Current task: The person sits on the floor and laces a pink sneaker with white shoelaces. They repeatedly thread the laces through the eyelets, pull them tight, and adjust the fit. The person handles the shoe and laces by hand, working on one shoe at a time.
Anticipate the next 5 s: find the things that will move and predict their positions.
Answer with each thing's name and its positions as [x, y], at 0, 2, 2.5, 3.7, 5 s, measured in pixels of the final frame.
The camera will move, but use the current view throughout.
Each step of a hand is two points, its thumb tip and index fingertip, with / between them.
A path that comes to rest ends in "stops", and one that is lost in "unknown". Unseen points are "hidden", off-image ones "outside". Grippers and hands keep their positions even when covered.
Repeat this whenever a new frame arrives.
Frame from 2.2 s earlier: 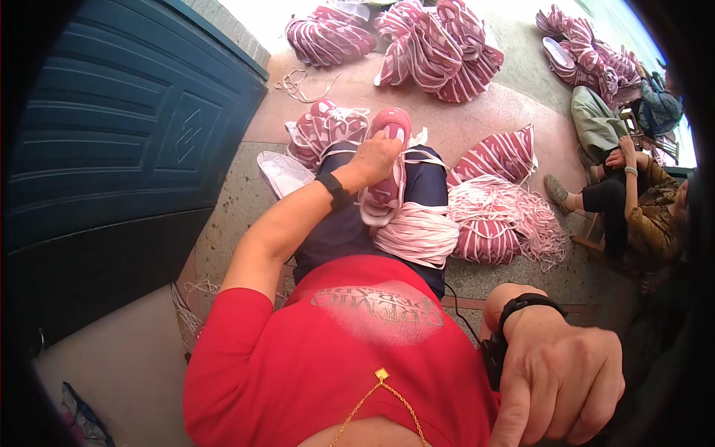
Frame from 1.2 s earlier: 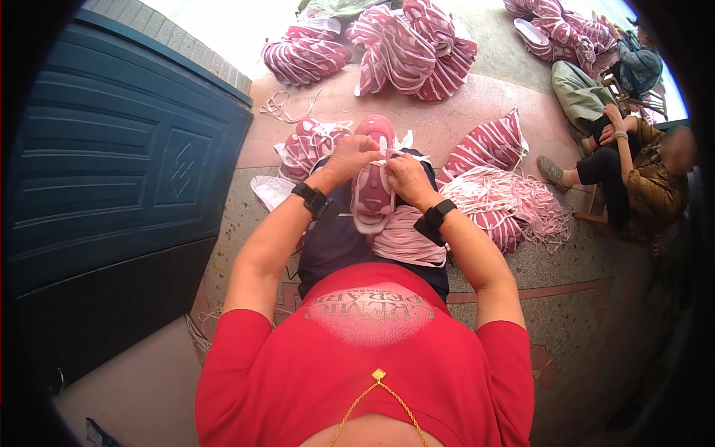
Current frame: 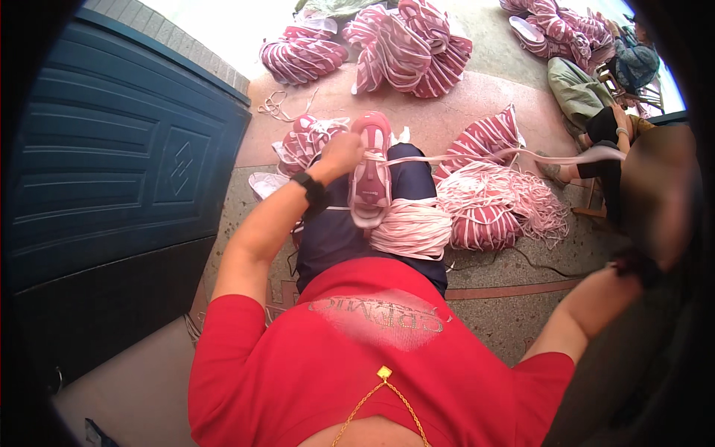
white shoelace: [385, 160] [371, 159] [371, 162] [370, 160] [381, 162]
left hand: [366, 153]/[360, 146] [144, 118]/[140, 132] [275, 143]/[282, 149] [352, 167]/[348, 168] [374, 163]/[367, 163]

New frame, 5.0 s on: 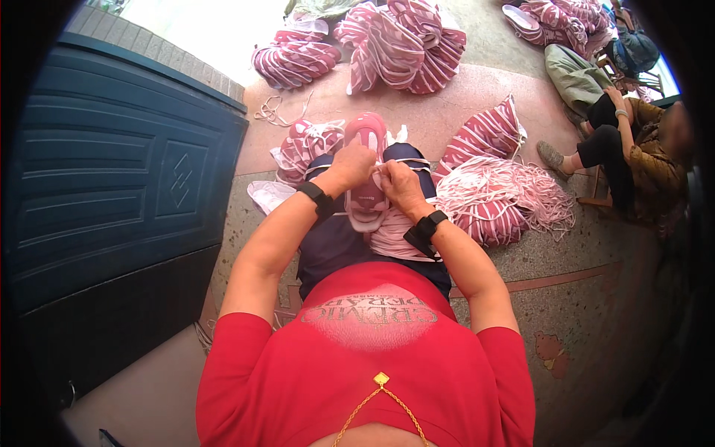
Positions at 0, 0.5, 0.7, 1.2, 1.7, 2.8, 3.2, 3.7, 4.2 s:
white shoelace: [378, 164] [373, 153] [386, 168] [369, 165] [380, 173] [356, 167] [360, 163] [375, 163] [367, 163]
left hand: [371, 165]/[364, 165] [375, 144]/[371, 142] [391, 160]/[385, 153] [351, 157]/[356, 151] [370, 159]/[373, 155] [337, 169]/[334, 168] [328, 163]/[326, 160] [347, 161]/[347, 163] [276, 89]/[280, 100]
right hand: [384, 174]/[383, 171] [383, 168]/[380, 166] [607, 127]/[607, 116] [444, 126]/[442, 127] [395, 189]/[402, 195] [359, 176]/[365, 177] [376, 180]/[378, 186] unknown

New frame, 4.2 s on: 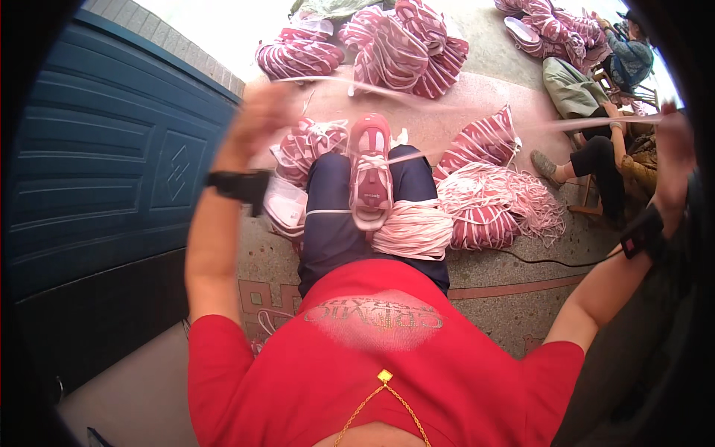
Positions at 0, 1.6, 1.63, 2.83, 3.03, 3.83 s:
left hand: [284, 85]/[287, 96] [346, 174]/[342, 177] [347, 174]/[343, 177] [364, 170]/[363, 161] [360, 179]/[357, 177] [359, 178]/[359, 170]

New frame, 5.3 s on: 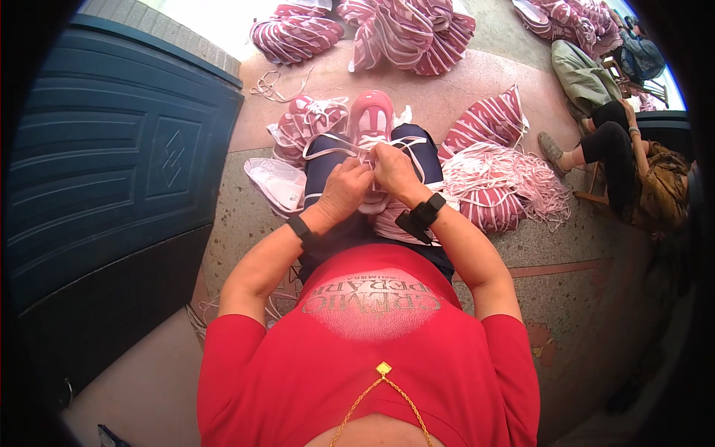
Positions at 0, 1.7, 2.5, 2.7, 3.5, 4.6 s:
left hand: [363, 178]/[370, 173] [160, 156]/[162, 152] [375, 147]/[369, 135] [368, 146]/[369, 136] [336, 152]/[337, 151] [171, 130]/[175, 130]
right hand: [379, 160]/[377, 157] [404, 137]/[406, 137] [388, 163]/[392, 164] [377, 173]/[386, 171] [400, 186]/[401, 189] [387, 152]/[384, 135]

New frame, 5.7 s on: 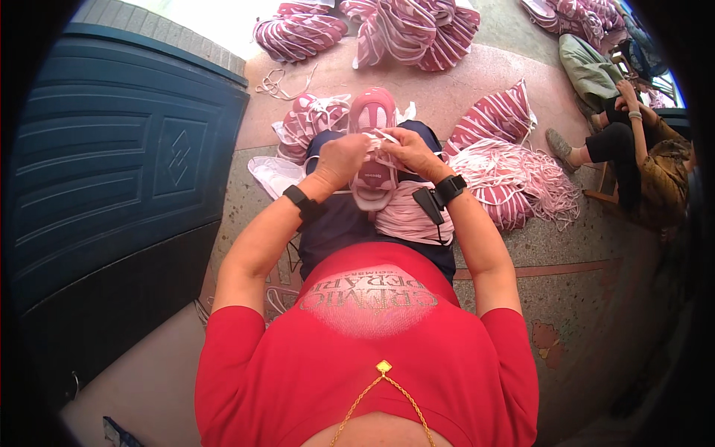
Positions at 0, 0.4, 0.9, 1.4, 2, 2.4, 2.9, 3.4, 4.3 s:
left hand: [367, 144]/[363, 144] [338, 167]/[332, 166] [368, 156]/[364, 147] [358, 143]/[355, 138] [359, 151]/[354, 148] [366, 154]/[360, 149] [363, 149]/[358, 154] [332, 138]/[332, 143] [346, 168]/[346, 168]
right hand: [380, 144]/[372, 136] [381, 161]/[380, 147] [398, 160]/[406, 170] [399, 166]/[405, 167] [402, 170]/[405, 171] [403, 170]/[407, 169] [408, 169]/[410, 167] [497, 173]/[495, 168] [399, 176]/[399, 175]

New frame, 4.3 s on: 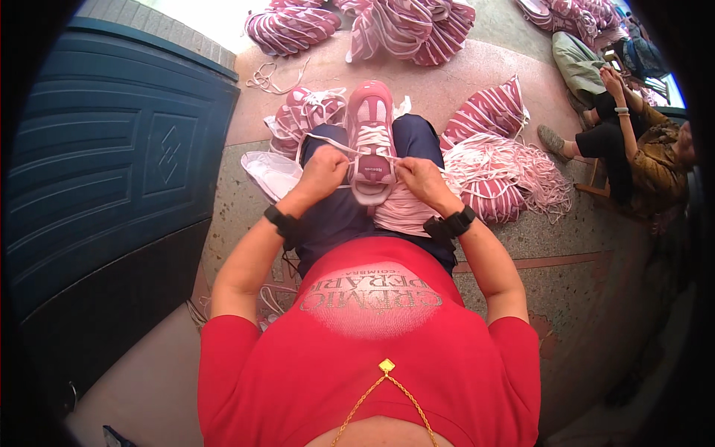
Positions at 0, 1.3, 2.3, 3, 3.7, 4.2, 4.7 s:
white shoelace: [372, 144] [377, 141] [393, 132] [375, 145] [372, 145] [389, 156] [371, 147]
left hand: [345, 162]/[345, 162] [374, 158]/[371, 152] [400, 127]/[397, 121] [353, 151]/[350, 146] [317, 145]/[317, 138] [388, 160]/[393, 146] [202, 109]/[204, 112]
right hand: [399, 170]/[399, 170] [397, 160]/[397, 153] [390, 158]/[388, 152] [490, 116]/[484, 127] [365, 166]/[369, 160] [643, 81]/[631, 112] [545, 124]/[537, 132]

